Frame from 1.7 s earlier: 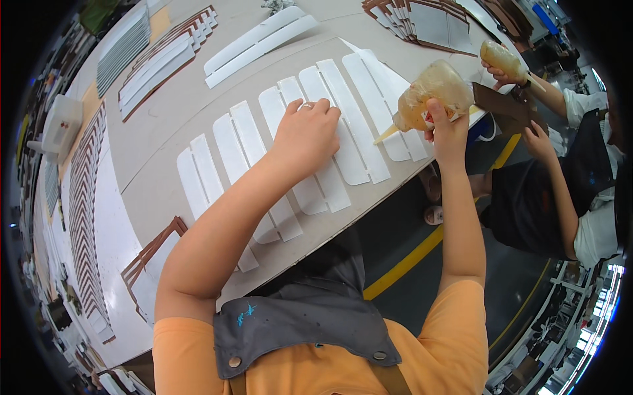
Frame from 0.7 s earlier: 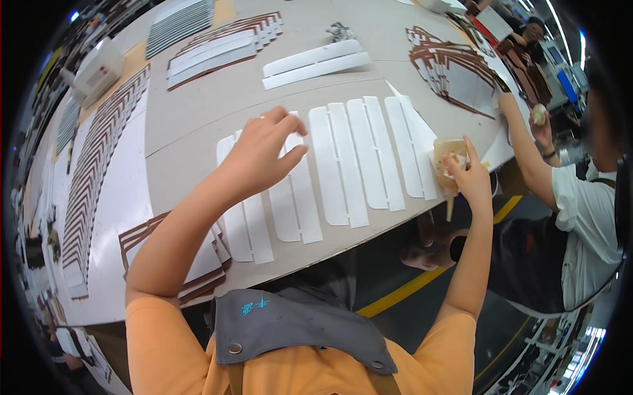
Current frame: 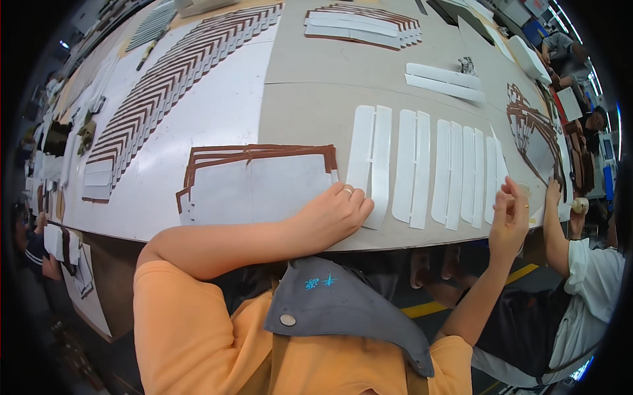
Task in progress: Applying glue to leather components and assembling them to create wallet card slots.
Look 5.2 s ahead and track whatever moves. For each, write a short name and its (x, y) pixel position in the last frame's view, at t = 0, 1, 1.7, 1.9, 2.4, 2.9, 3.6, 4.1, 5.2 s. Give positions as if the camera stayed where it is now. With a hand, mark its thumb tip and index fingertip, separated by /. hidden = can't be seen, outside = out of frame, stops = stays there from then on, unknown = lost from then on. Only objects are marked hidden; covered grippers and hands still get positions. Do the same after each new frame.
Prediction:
white slotted backing strip: (370, 164) (263, 177) (274, 201) (274, 202) (276, 202) (270, 200) (269, 196) (263, 192) (259, 176)
left hand: (343, 214)/(350, 207) (195, 197)/(184, 197) (215, 219)/(217, 200) (216, 221)/(218, 201) (219, 221)/(221, 200) (209, 225)/(217, 202) (255, 217)/(257, 201) (222, 204)/(215, 201) (197, 166)/(188, 146)
right hand: (500, 194)/(508, 180) (346, 191)/(358, 174) (346, 214)/(340, 199) (345, 213)/(338, 198) (348, 212)/(341, 197) (340, 205)/(332, 183) (290, 208)/(275, 183) (302, 173)/(295, 153) (343, 169)/(343, 160)

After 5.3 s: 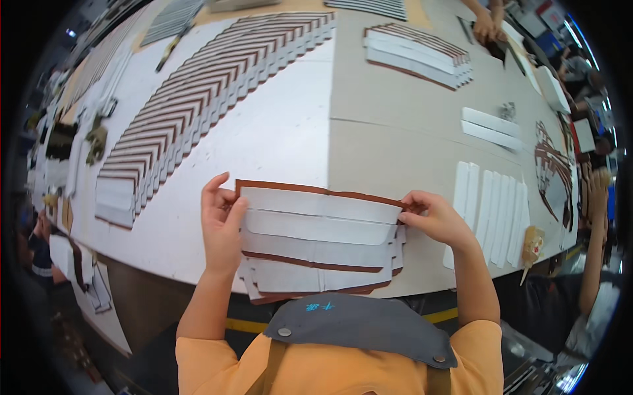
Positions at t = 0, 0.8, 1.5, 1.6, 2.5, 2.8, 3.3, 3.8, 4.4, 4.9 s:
white slotted backing strip: (322, 217) (404, 58) (405, 62) (407, 62) (408, 55) stops
brown leather panel with grey lining: (320, 228) (404, 68) (404, 71) (406, 71) (406, 63) stops
white slotted backing strip: (464, 202) (464, 202) (464, 202) (464, 202) (467, 227) (497, 162) (348, 189) (321, 226) (326, 251) (326, 251)
left hand: (247, 200)/(233, 174) (356, 39)/(347, 23) (358, 44)/(351, 28) (359, 43)/(352, 28) (313, 138)/(317, 119) (308, 202)/(314, 185) (287, 199)/(295, 180) (258, 251)/(216, 225) (270, 278)/(274, 257) (273, 279)/(277, 254)
right hand: (405, 215)/(404, 206) (448, 68)/(457, 67) (447, 72)/(447, 71) (447, 72)/(448, 71) (464, 176)/(466, 175) (504, 138)/(500, 134) (470, 172)/(450, 157) (419, 228)/(447, 196) (395, 263)/(393, 250) (397, 263)/(392, 249)

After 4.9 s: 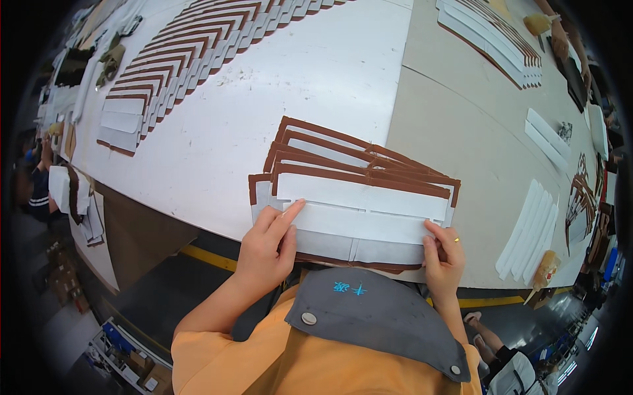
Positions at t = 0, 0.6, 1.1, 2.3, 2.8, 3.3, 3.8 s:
white slotted backing strip: (361, 210) (356, 209) (359, 208) (351, 203) (371, 205) (363, 206) (361, 206)
brown leather panel with grey lining: (357, 225) (357, 225) (357, 225) (352, 218) (369, 220) (358, 220) (357, 220)
left hand: (291, 230)/(303, 202) (284, 227)/(297, 200) (286, 228)/(295, 199) (322, 225)/(317, 177) (313, 209)/(315, 164) (335, 219)/(349, 192) (320, 193)/(326, 153)
right hand: (426, 240)/(426, 225) (421, 238)/(427, 215) (420, 236)/(427, 209) (372, 231)/(381, 192) (448, 210)/(466, 184) (396, 189)/(398, 177) (400, 186)/(401, 184)

